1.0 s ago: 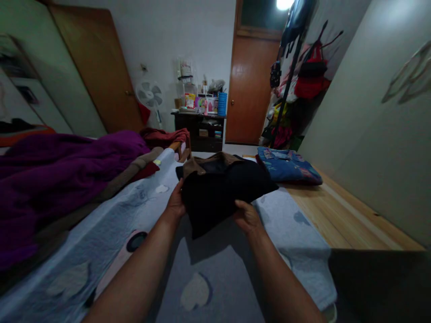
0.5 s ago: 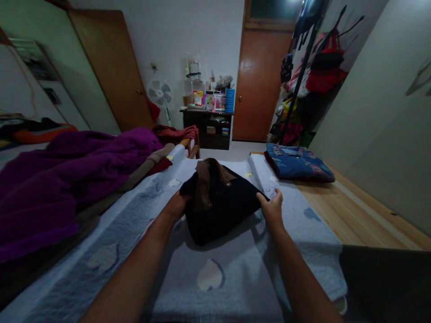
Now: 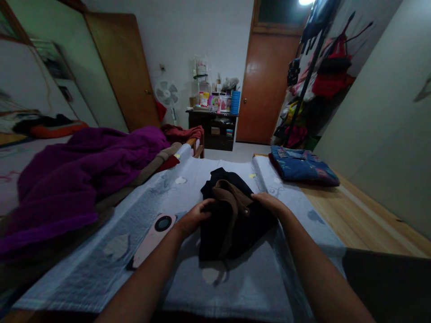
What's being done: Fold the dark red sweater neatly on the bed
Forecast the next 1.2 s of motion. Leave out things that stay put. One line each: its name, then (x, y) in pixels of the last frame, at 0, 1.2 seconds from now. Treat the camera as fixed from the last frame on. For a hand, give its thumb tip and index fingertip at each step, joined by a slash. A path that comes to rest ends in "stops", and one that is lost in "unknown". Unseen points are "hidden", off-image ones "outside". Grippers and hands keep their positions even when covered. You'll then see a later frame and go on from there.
black garment with brown collar: (233, 214) (221, 209)
left hand: (214, 213)/(219, 203) (207, 182)/(210, 180)
right hand: (249, 197)/(251, 201) (247, 176)/(246, 179)

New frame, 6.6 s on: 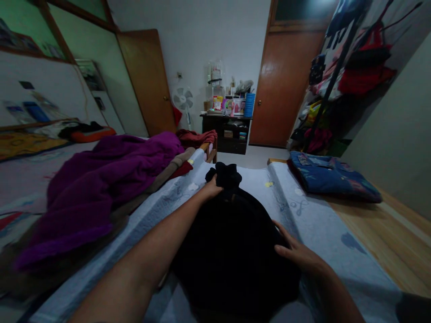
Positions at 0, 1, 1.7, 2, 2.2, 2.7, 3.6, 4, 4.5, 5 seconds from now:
black garment with brown collar: (232, 247) (169, 160) (160, 168) (159, 170) (159, 171) (157, 165) (153, 165) (155, 161) (139, 158) (134, 167)
left hand: (222, 189)/(221, 173) (155, 109)/(154, 107) (191, 180)/(184, 165) (185, 210)/(168, 191) (187, 214)/(165, 197) (141, 178)/(141, 168) (133, 169)/(140, 160) (155, 175)/(152, 160) (130, 169)/(146, 163) (171, 171)/(173, 169)
right hand: (276, 243)/(271, 219) (208, 192)/(201, 191) (184, 210)/(195, 190) (188, 208)/(194, 190) (189, 209)/(191, 191) (195, 211)/(195, 203) (219, 215)/(217, 208) (222, 221)/(217, 216) (222, 222)/(217, 219) (222, 222)/(217, 219)

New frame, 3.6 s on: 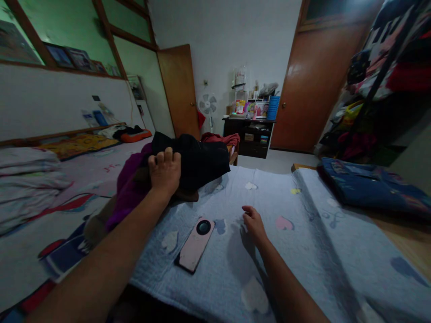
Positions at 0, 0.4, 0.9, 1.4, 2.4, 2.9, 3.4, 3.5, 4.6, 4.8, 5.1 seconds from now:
black garment with brown collar: (189, 163) (189, 160) (176, 157) (172, 165) (160, 166) (168, 160) stops
blue floral shirt: (374, 188) (374, 188) (374, 188) (374, 188) (374, 188) (374, 188) (378, 184) (377, 184) (360, 192) (343, 196) (318, 210)
left hand: (178, 166)/(182, 159) (191, 173)/(189, 160) (172, 166)/(183, 161) (203, 170)/(204, 168) (202, 171)/(202, 167) (263, 216)/(261, 208) (267, 219)/(266, 210) (267, 219)/(266, 210) (266, 219)/(264, 210) (273, 211)/(274, 211) (278, 195)/(284, 202)
right hand: (244, 216)/(242, 209) (247, 222)/(242, 216) (247, 223)/(241, 219) (246, 223)/(241, 219) (247, 224)/(241, 219) (322, 196)/(327, 195) (374, 192)/(372, 196) (374, 191)/(372, 195) (344, 191)/(343, 187) (327, 194)/(325, 189) (305, 224)/(299, 223)

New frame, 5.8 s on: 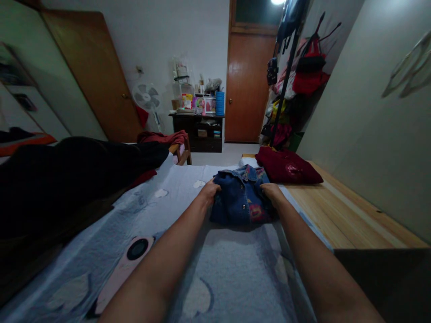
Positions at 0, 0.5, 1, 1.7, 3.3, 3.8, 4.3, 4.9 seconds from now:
blue floral shirt: (243, 197) (236, 217) (238, 227) (225, 224) (207, 235) (209, 234) (207, 244) (202, 247)
left hand: (222, 191)/(225, 181) (210, 230)/(207, 239) (224, 219)/(221, 207) (187, 205)/(190, 201) unknown
right hand: (260, 189)/(259, 190) (251, 221)/(249, 225) (259, 213)/(253, 199) (266, 209)/(261, 202) (220, 206)/(219, 196) (221, 196)/(219, 196) (215, 205)/(217, 191) (215, 217)/(215, 204)

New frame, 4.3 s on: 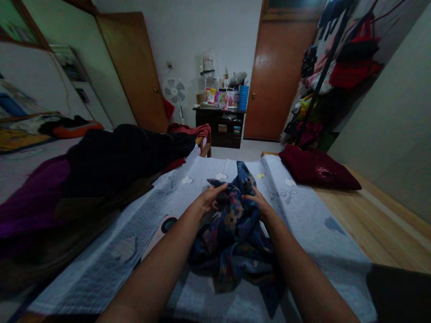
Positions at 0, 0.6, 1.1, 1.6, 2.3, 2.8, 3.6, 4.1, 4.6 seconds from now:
blue floral shirt: (234, 231) (230, 233) (218, 217) (168, 161) (164, 158) (164, 162) (124, 161) (124, 164) (120, 173)
left hand: (229, 184)/(229, 191) (226, 193)/(222, 184) (204, 160)/(199, 151) (148, 98)/(132, 91) (185, 189)/(166, 174) (183, 172)/(187, 157) (76, 160)/(87, 162) (94, 163)/(98, 147) (176, 198)/(180, 198)
right hand: (242, 197)/(242, 185) (243, 208)/(241, 196) (246, 241)/(240, 210) (186, 169)/(190, 157) (183, 193)/(180, 175) (191, 178)/(190, 165) (216, 211)/(212, 208) stops

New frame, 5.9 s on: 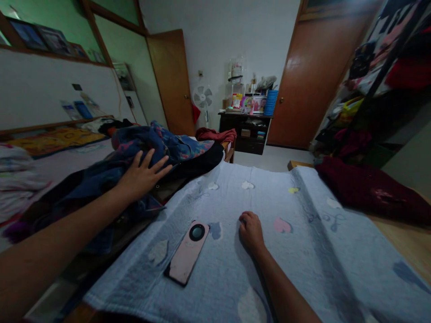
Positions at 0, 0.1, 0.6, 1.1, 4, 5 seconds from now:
dark red sweater: (372, 189) (372, 189) (372, 189) (372, 189) (388, 210) (271, 199)
left hand: (158, 177)/(172, 169) (159, 186)/(174, 177) (201, 193)/(206, 180) (259, 216)/(256, 206) (351, 205)/(339, 191) (248, 193)/(239, 181)
right hand: (244, 225)/(239, 221) (245, 225)/(239, 220) (244, 225)/(239, 220) (305, 200)/(305, 195) (420, 227)/(412, 227) (302, 206)/(300, 201)

